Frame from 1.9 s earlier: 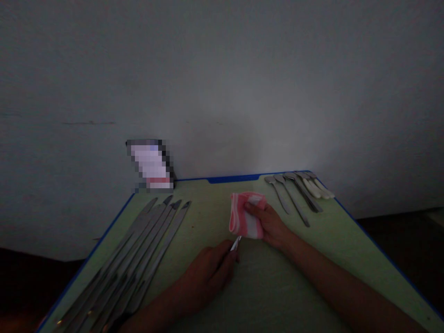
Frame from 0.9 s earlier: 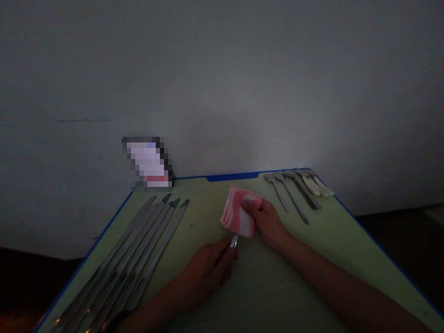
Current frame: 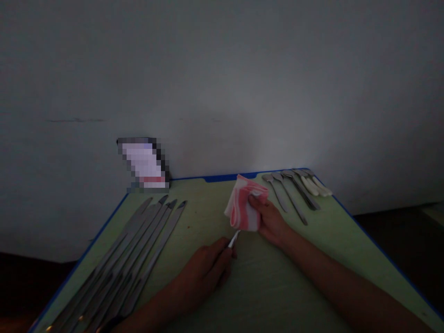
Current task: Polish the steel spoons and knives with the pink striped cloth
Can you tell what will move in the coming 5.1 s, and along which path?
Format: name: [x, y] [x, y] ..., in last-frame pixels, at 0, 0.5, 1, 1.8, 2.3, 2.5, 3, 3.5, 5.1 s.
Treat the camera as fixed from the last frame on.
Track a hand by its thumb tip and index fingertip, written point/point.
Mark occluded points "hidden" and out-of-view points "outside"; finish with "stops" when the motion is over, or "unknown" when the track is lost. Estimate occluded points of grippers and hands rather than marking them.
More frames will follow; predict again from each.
pink and white striped cloth: [246, 203] [241, 210] [246, 203] [235, 220] [249, 204] [249, 206] [246, 214] [237, 217] [259, 250]
steel spoon: [238, 232] [237, 233] [236, 232] [230, 245] [238, 233] [239, 238] [239, 237] [236, 239] hidden
left hand: [233, 252]/[234, 264] [233, 252]/[233, 264] [228, 254]/[232, 261] [231, 255]/[235, 265] [234, 257]/[229, 277] [234, 261]/[228, 283] [234, 252]/[226, 278] [235, 245]/[236, 262] unknown
right hand: [250, 198]/[248, 198] [249, 201]/[245, 214] [250, 199]/[249, 204] [246, 211]/[239, 222] [254, 198]/[250, 203] [252, 198]/[247, 196] [258, 206]/[249, 221] [249, 209]/[245, 226] [255, 239]/[260, 241]

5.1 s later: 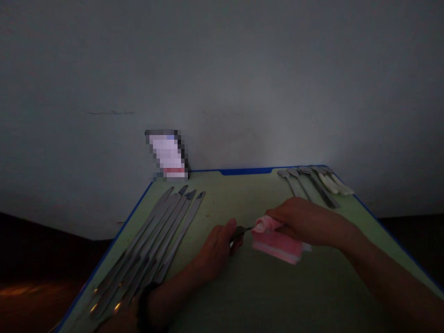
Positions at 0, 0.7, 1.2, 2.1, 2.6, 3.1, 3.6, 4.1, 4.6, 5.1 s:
pink and white striped cloth: [277, 240] [296, 234] [296, 253] [291, 263] [278, 250] [275, 247] [275, 241] [289, 221] [269, 221] [271, 221]
steel spoon: hidden [263, 227] [267, 241] [261, 246] [255, 234] [253, 233] [251, 230] [241, 205] [254, 219] [294, 186]
right hand: [273, 229]/[278, 232] [288, 229]/[277, 232] [287, 245]/[289, 247] [279, 257]/[287, 257] [273, 240]/[274, 242] [273, 235]/[276, 239] [273, 232]/[275, 233] [284, 210]/[285, 211] [269, 220]/[257, 203] [298, 190]/[300, 197]

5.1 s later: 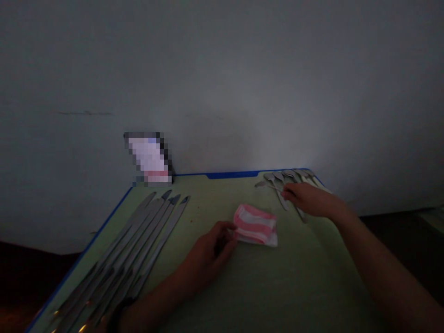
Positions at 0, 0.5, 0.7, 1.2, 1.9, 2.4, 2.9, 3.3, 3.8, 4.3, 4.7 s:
pink and white striped cloth: [255, 226] [255, 226] [255, 226] [255, 226] [255, 226] [250, 228] [239, 228] [238, 225] [238, 224] [238, 221] [234, 217]
steel table knife: [162, 246] [162, 246] [162, 246] [162, 246] [162, 246] [162, 246] [162, 246] [162, 246] [165, 242] [182, 235] [195, 230]
left hand: [234, 241]/[236, 230] [235, 248]/[239, 242] [235, 247]/[239, 243] [235, 248]/[240, 244] [235, 249]/[240, 245] [229, 254]/[229, 256] [171, 225]/[164, 221] [176, 225]/[170, 224] [177, 234]/[170, 235] unknown
right hand: [281, 194]/[284, 201] [283, 186]/[288, 192] [284, 189]/[287, 191] [282, 191]/[287, 194] [282, 197]/[288, 199] [249, 211]/[253, 209] [239, 223]/[242, 222] [238, 220]/[241, 219] [239, 218]/[241, 217] [239, 216]/[242, 215] [230, 226]/[237, 213]

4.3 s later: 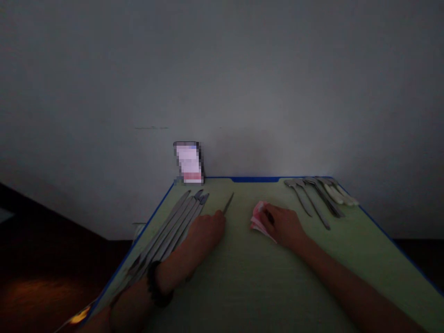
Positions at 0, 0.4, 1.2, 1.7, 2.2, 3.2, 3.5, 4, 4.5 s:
pink and white striped cloth: [261, 219] [258, 215] [255, 204] [253, 201] [259, 196] [256, 197] [245, 200] [253, 197] [250, 195]
steel table knife: [211, 228] [223, 224] [228, 220] [230, 219] [233, 223] [243, 224] [241, 229] [239, 220] [243, 223]
right hand: [262, 215]/[264, 215] [254, 223]/[260, 212] [262, 198]/[264, 197] [255, 208]/[253, 199] [262, 194]/[263, 190] [266, 193]/[258, 190] [256, 202]/[250, 204] [262, 194]/[259, 194] [262, 193]/[258, 193]

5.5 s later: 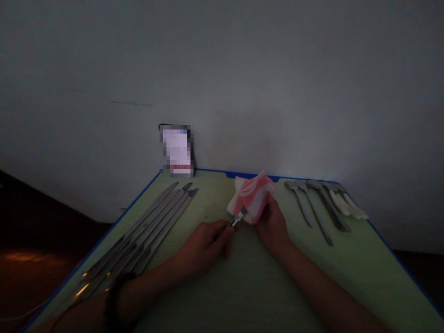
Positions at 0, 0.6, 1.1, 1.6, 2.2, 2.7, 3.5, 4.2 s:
pink and white striped cloth: [250, 197] [241, 199] [242, 199] [245, 199] [243, 198] [241, 200] [238, 204] [242, 205]
steel table knife: [234, 222] [232, 225] [233, 227] [235, 229] [234, 227] [233, 228] [231, 233] [233, 233]
left hand: [235, 229]/[232, 245] [235, 232]/[229, 251] [235, 235]/[229, 252] [236, 237]/[229, 253] [235, 235]/[230, 251] [235, 236]/[229, 251] [236, 236]/[231, 255] [186, 171]/[174, 157]
right hand: [267, 192]/[258, 193] [259, 194]/[252, 195] [255, 197]/[251, 196] [256, 197]/[251, 193] [261, 191]/[252, 190] [261, 191]/[251, 190] [253, 198]/[246, 200] [253, 198]/[246, 197]

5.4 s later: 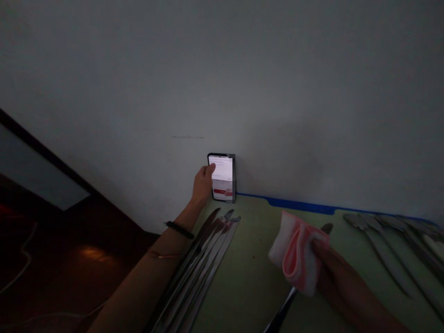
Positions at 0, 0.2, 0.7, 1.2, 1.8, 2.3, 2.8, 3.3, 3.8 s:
pink and white striped cloth: [299, 252] [300, 255] [302, 258] stops
steel table knife: [295, 290] [296, 292] [298, 295] stops
left hand: [213, 166]/[215, 174] [214, 164]/[214, 176] [222, 167]/[216, 174] [223, 170]/[217, 173] [228, 182]/[216, 172] [225, 175]/[217, 172] [221, 172]/[218, 172] [223, 177]/[218, 172] [227, 188]/[219, 171]
right hand: [314, 242]/[298, 241] [314, 243]/[300, 243] [316, 246]/[304, 246] [317, 246]/[304, 248] [316, 246]/[304, 247] [317, 246]/[306, 248] [318, 247]/[306, 249] [317, 247]/[308, 250] [317, 246]/[308, 244]

